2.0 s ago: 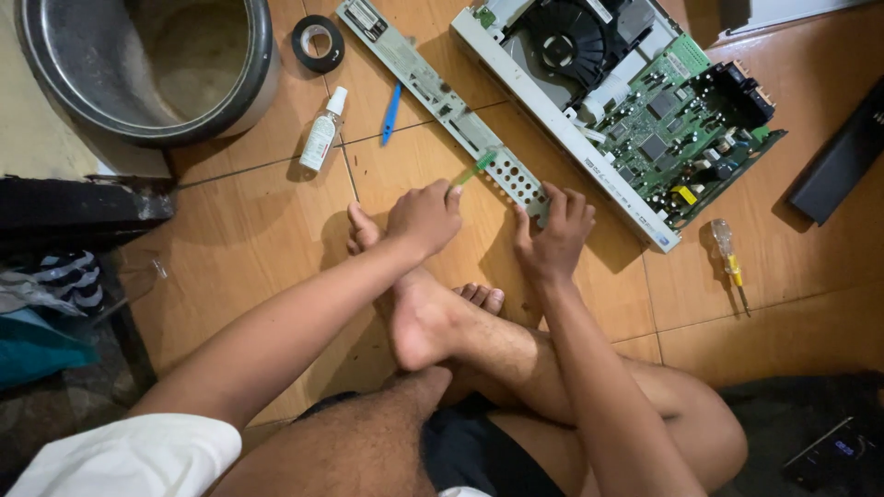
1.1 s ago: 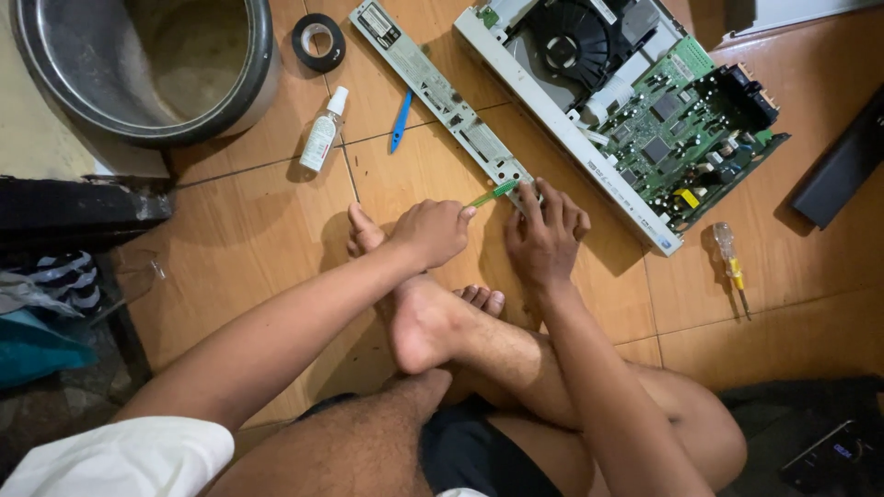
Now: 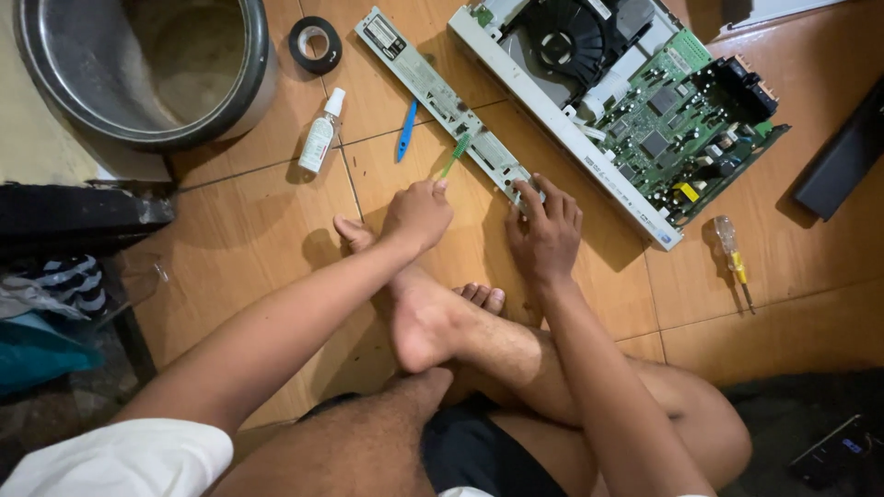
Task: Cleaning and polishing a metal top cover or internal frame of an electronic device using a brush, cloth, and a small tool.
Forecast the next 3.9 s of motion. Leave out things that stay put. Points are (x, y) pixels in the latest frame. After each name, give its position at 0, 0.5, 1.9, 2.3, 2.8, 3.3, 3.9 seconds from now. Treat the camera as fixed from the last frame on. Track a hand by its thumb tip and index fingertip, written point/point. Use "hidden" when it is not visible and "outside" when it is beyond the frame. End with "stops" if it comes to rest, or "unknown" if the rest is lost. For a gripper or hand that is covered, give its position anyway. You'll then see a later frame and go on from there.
green toothbrush: (443, 174) (453, 180) (462, 197) (464, 192) (472, 196) (462, 187) (462, 182)
left hand: (440, 187)/(440, 201) (447, 192)/(439, 209) (454, 205)/(452, 217) (453, 210)/(442, 215) (465, 203)/(449, 215) (455, 199)/(442, 212) (453, 189)/(439, 204)

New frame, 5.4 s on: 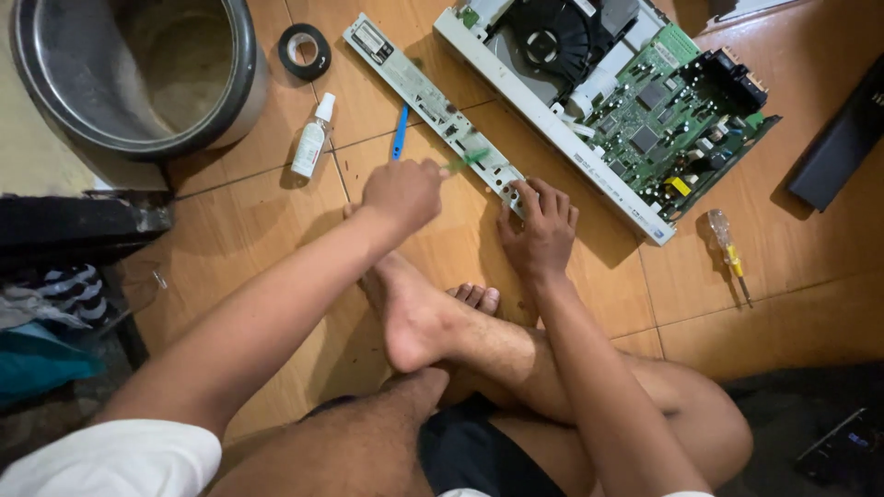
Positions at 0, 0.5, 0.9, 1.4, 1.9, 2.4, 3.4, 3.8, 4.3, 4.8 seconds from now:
long perforated metal panel: (449, 126) (449, 127) (443, 116) (435, 133) (429, 139) stops
green toothbrush: (446, 173) (451, 154) (447, 162) (442, 179) (455, 194) (454, 193) (445, 184) (441, 183) (411, 153) (373, 141)
left hand: (432, 176)/(421, 181) (444, 166)/(449, 155) (441, 180)/(460, 149) (433, 192)/(465, 171) (444, 201)/(476, 186) (441, 204)/(476, 187) (441, 194)/(473, 172) (433, 192)/(463, 175) (403, 165)/(431, 153) (397, 159)/(380, 145)
right hand: (507, 206)/(513, 182) (505, 209)/(520, 191) (502, 234)/(533, 180) (508, 230)/(525, 178) (500, 231)/(497, 193) (496, 233)/(496, 194) (493, 235)/(500, 196) (492, 235)/(509, 215) (494, 239)/(521, 218) (476, 233)/(498, 171)

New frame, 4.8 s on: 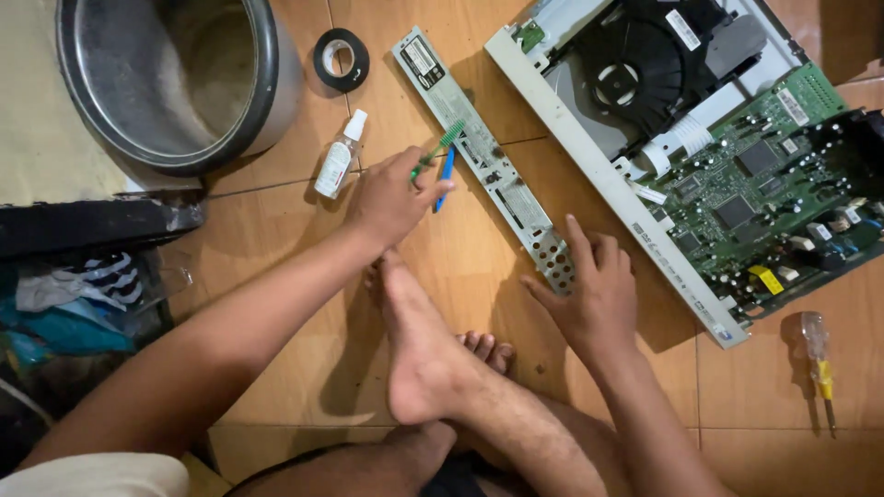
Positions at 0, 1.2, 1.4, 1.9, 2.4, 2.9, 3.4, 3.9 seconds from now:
long perforated metal panel: (486, 167) (540, 214) (539, 214) (538, 224) stops
green toothbrush: (424, 163) (496, 242) (491, 240) (489, 239) (471, 227) stops
left hand: (448, 187)/(432, 167) (491, 245)/(493, 247) (485, 245)/(494, 241) (485, 240)/(518, 236) (472, 229)/(502, 219) (479, 234)/(504, 225) (470, 230)/(507, 217) (469, 233)/(511, 219)
right hand: (528, 283)/(569, 218) (543, 275)/(562, 222) (547, 267)/(540, 233) stops

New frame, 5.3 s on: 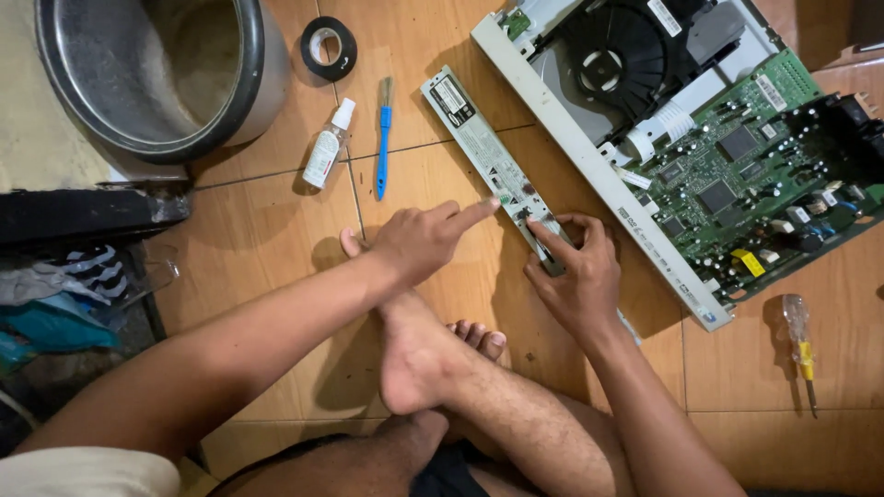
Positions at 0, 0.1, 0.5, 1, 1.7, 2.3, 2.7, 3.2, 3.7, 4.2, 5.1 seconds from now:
green toothbrush: (457, 221) (448, 205) (426, 179) (437, 175) (410, 130) (428, 152) (407, 119) (433, 146) (434, 127) (409, 107) (483, 194)
left hand: (452, 218)/(497, 204) (445, 205)/(484, 187) (431, 181)/(459, 158) (430, 176)/(477, 156) (414, 130)/(437, 114) (431, 154)/(457, 133) (413, 115)/(434, 100) (441, 149)/(462, 141) (441, 134)/(460, 113) (421, 109)/(431, 86) (480, 199)/(513, 182)

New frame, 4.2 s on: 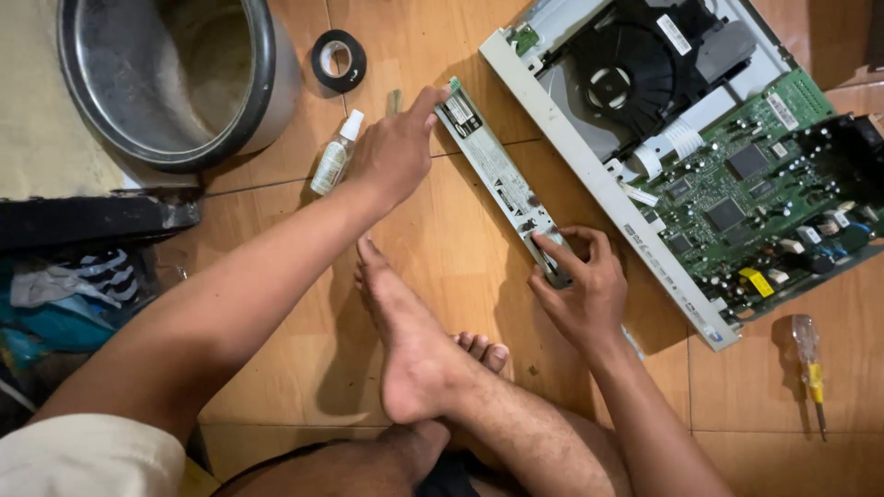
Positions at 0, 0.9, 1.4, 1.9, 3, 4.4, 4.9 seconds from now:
green toothbrush: (417, 119) (493, 205) (501, 215) (491, 199) (476, 215) (483, 214) (489, 210)
left hand: (429, 121)/(439, 98) (486, 211)/(520, 194) (495, 209)/(535, 203) (477, 206)/(517, 189) (472, 216)/(516, 207) (486, 214)/(528, 209) (489, 207)/(542, 206)

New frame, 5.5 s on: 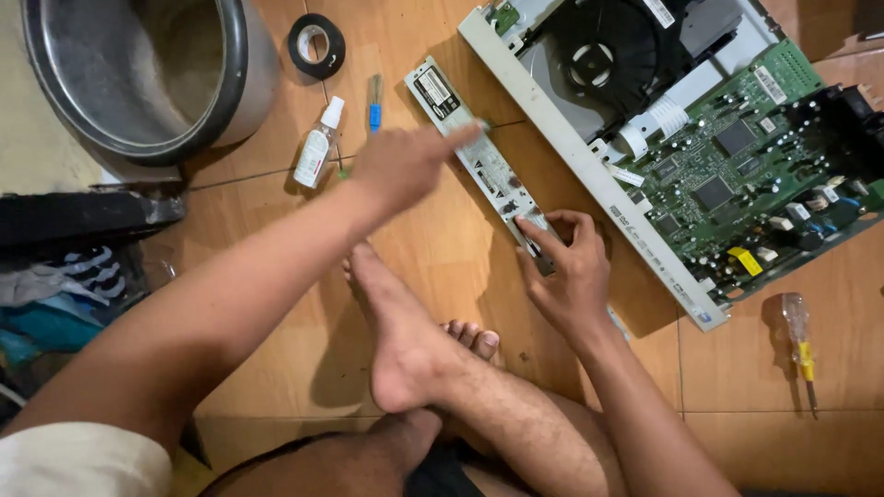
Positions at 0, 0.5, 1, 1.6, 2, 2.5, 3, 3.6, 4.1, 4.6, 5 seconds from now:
long perforated metal panel: (512, 202) (513, 202) (514, 204) (520, 203) (546, 167) (570, 188) (470, 145) (439, 116) (460, 122) (430, 111) (406, 108)
green toothbrush: (425, 148) (422, 138) (394, 97) (381, 75) (360, 159) (362, 155) (319, 204) hidden hidden hidden hidden
open DVD player: (678, 127) (678, 127) (678, 127) (678, 127) (678, 127) (678, 127) (678, 127) (678, 127) (678, 127) (678, 127) (742, 77)
left hand: (430, 146)/(480, 131) (421, 139)/(463, 120) (410, 96)/(424, 72) (386, 87)/(389, 39) (361, 172)/(369, 144) (381, 146)/(377, 130) (553, 212)/(579, 155) (480, 102)/(484, 53) (499, 150)/(499, 73) (491, 158)/(491, 65) (459, 165)/(471, 85)
right hand: (524, 248)/(520, 221) (523, 248)/(519, 221) (525, 255)/(520, 222) (530, 255)/(539, 208) (566, 234)/(569, 196) (584, 216)/(585, 182) (538, 298)/(605, 210) (695, 238)/(632, 217) (661, 259)/(658, 216) (664, 245)/(702, 190) (664, 223)/(683, 181)

